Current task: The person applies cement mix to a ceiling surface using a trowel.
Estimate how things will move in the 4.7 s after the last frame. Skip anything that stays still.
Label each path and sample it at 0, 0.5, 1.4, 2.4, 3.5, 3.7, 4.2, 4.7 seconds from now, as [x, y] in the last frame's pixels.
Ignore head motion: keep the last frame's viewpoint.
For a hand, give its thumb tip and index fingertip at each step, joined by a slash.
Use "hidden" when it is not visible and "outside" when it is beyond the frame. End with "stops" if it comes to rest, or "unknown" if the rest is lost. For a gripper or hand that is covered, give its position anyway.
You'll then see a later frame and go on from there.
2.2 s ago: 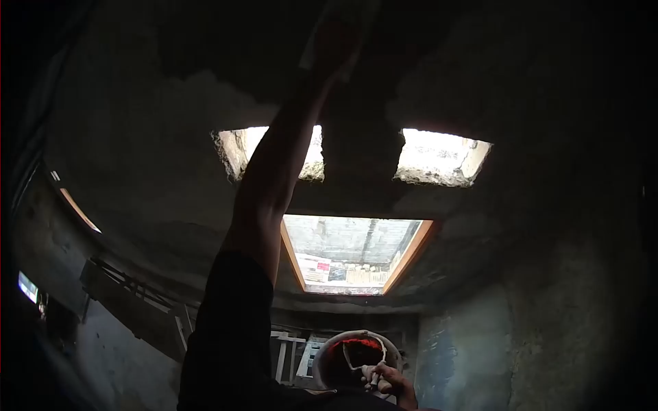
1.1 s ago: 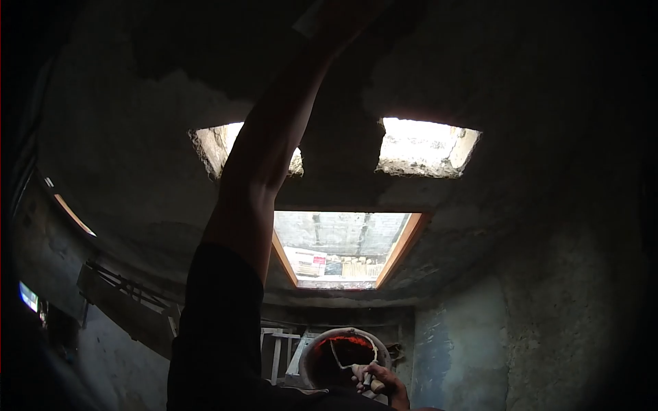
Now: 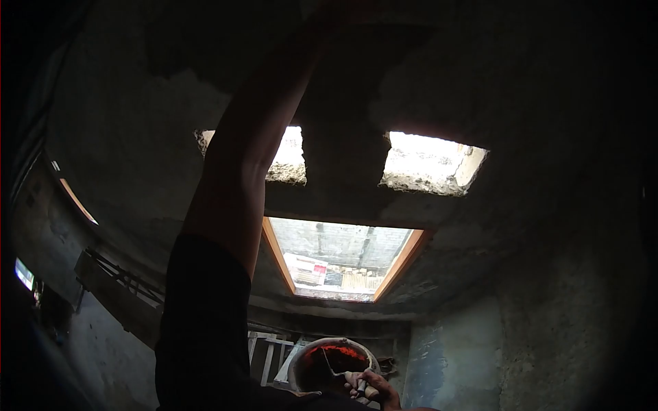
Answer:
rectangular plastering float: [370, 10] [370, 47] [413, 5] [418, 6] outside [427, 23] [420, 21] [417, 9]
left hand: [383, 7]/outside [389, 68]/[380, 50] [436, 6]/outside [439, 16]/outside [445, 1]/outside [440, 31]/[424, 12] [430, 31]/[414, 11] [429, 21]/[415, 4]

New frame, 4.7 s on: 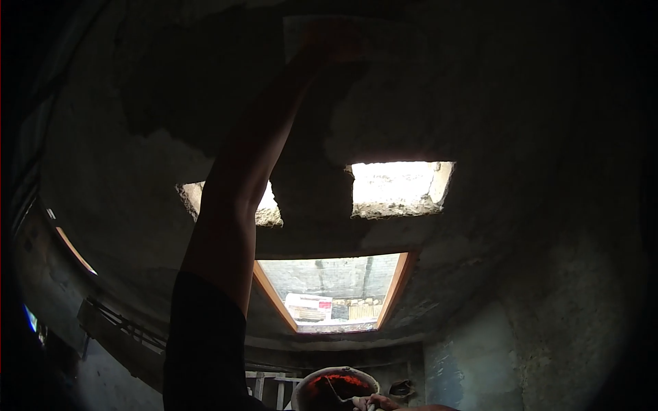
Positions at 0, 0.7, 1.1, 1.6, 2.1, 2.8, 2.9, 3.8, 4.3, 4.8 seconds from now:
rectangular plastering float: [352, 39] [365, 24] [384, 143] [342, 48] [373, 29] [320, 22] [329, 20] [316, 22] [440, 75] [376, 194]
left hand: [364, 48]/[351, 35] [390, 17]/[365, 10] [393, 152]/[389, 149] [355, 61]/[345, 46] [397, 34]/[381, 20] [326, 24]/[300, 23] [347, 16]/[319, 16] [316, 27]/[296, 14] [459, 85]/[450, 77] [388, 210]/[382, 199]

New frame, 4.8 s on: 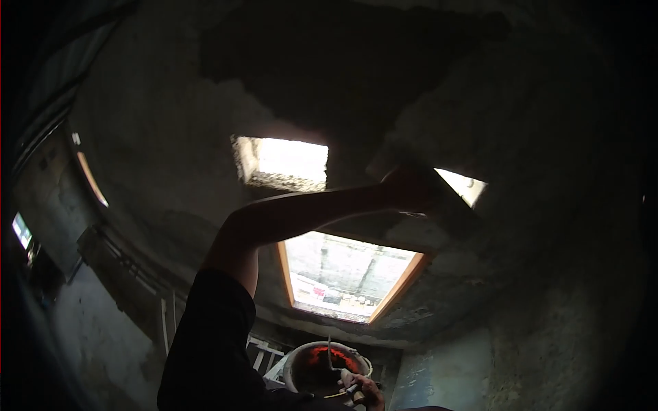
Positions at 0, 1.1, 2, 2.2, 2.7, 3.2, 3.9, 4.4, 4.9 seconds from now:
rectangular plastering float: [424, 187] [232, 160] [213, 62] [218, 65] [227, 46] [250, 104] [263, 109] [280, 105] [284, 105]
cement-coated orange bucket: hidden [317, 378] [309, 359] [312, 359] [315, 362] [319, 366] [324, 372] stops
wooden-handled pointed trowel: hidden [334, 375] [325, 356] [328, 356] [331, 358] [337, 362] [342, 365] stops
left hand: [430, 202]/[428, 192] [229, 174]/[225, 169] [214, 52]/[206, 63] [220, 69]/[217, 73] [230, 52]/[223, 55] [251, 112]/[247, 106] [269, 116]/[263, 111] [288, 112]/[282, 106] [295, 112]/[288, 106]

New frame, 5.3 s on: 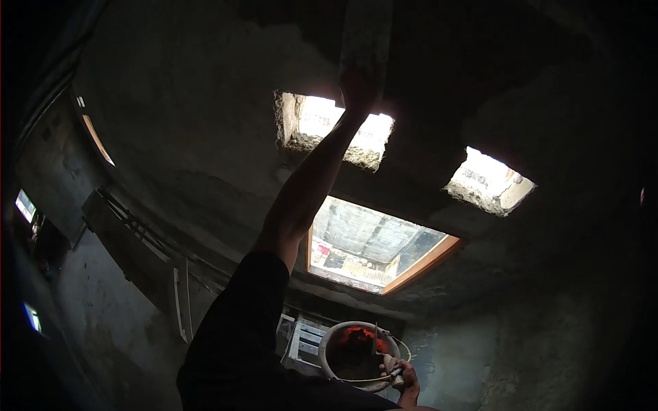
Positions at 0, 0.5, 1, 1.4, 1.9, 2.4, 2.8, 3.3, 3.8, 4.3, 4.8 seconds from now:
rectangular plastering float: [366, 51] [385, 70] [402, 92] [440, 126] [485, 98] [485, 97] [479, 127] [469, 245] [247, 321] [242, 337] [246, 341]
wooden-handled pointed trowel: [378, 352] [378, 352] [379, 352] [380, 353] [382, 355] [379, 359] [376, 359] [377, 361] [376, 366] [375, 368] [373, 373]
left hand: [381, 68]/[370, 63] [399, 89]/[388, 79] [416, 106]/[397, 86] [442, 143]/[426, 123] [502, 106]/[492, 88] [499, 104]/[491, 86] [487, 135]/[487, 123] [457, 257]/[453, 254] [253, 334]/[243, 333] [245, 350]/[234, 348] [247, 354]/[235, 347]
right hand: [398, 364]/[393, 368] [397, 363]/[389, 366] [399, 365]/[394, 368] [398, 365]/[392, 368] [398, 368]/[392, 371] [392, 372]/[385, 372] [390, 371]/[384, 372] [392, 371]/[386, 375] [392, 374]/[386, 377] [390, 374]/[386, 378] [388, 380]/[382, 384]

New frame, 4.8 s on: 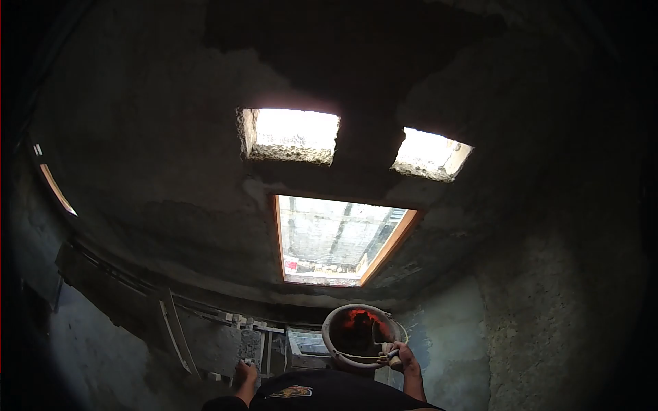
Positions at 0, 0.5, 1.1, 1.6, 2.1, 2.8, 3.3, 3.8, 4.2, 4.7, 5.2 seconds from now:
rectangular plastering float: [250, 350] [249, 357] [251, 353] [235, 343] [213, 346] [219, 347] stops
wooden-handled pointed trowel: [377, 343] [378, 344] [378, 344] [379, 343] [382, 345] [379, 343] [382, 342] [380, 343] [381, 344] [381, 356] [380, 362]
left hand: [253, 364]/[241, 361] [250, 372]/[240, 370] [253, 364]/[241, 362] [230, 355]/[223, 350] [203, 348]/[203, 352] [285, 342]/[279, 341] [364, 362]/[365, 355] [366, 358]/[362, 357] [364, 354]/[363, 353] [375, 352]/[371, 347] [337, 324]/[326, 327]
right hand: [393, 346]/[390, 351] [393, 348]/[391, 353] [395, 349]/[389, 350] [395, 347]/[389, 350] [399, 348]/[389, 350] [394, 349]/[387, 350] [391, 349]/[390, 353] [391, 345]/[383, 349] [393, 341]/[385, 358] [390, 358]/[386, 370] [384, 367]/[381, 375]

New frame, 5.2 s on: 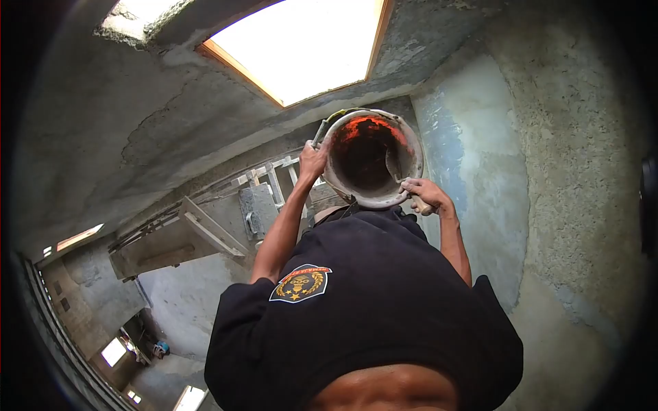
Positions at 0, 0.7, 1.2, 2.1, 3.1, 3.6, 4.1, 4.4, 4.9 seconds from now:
cement-coated orange bucket: [371, 157] [377, 162] [378, 163] [381, 163] [369, 158] [344, 158] [266, 159] [250, 170] [267, 172]
wooden-handled pointed trowel: [397, 176] [384, 176] [384, 170] [375, 181] [408, 160] [410, 89] hidden hidden hidden
left hand: [330, 140]/[322, 148] [343, 151]/[332, 156] [343, 152]/[332, 159] [345, 153]/[334, 161] [334, 156]/[332, 140] [340, 136]/[348, 138] [283, 144]/[287, 154] [260, 147]/[264, 160] [268, 149]/[274, 160]
right hand: [404, 183]/[403, 192] [401, 194]/[411, 188] [398, 177]/[404, 168] [401, 193]/[403, 185] [420, 187]/[425, 177] [415, 139]/[425, 125] unknown

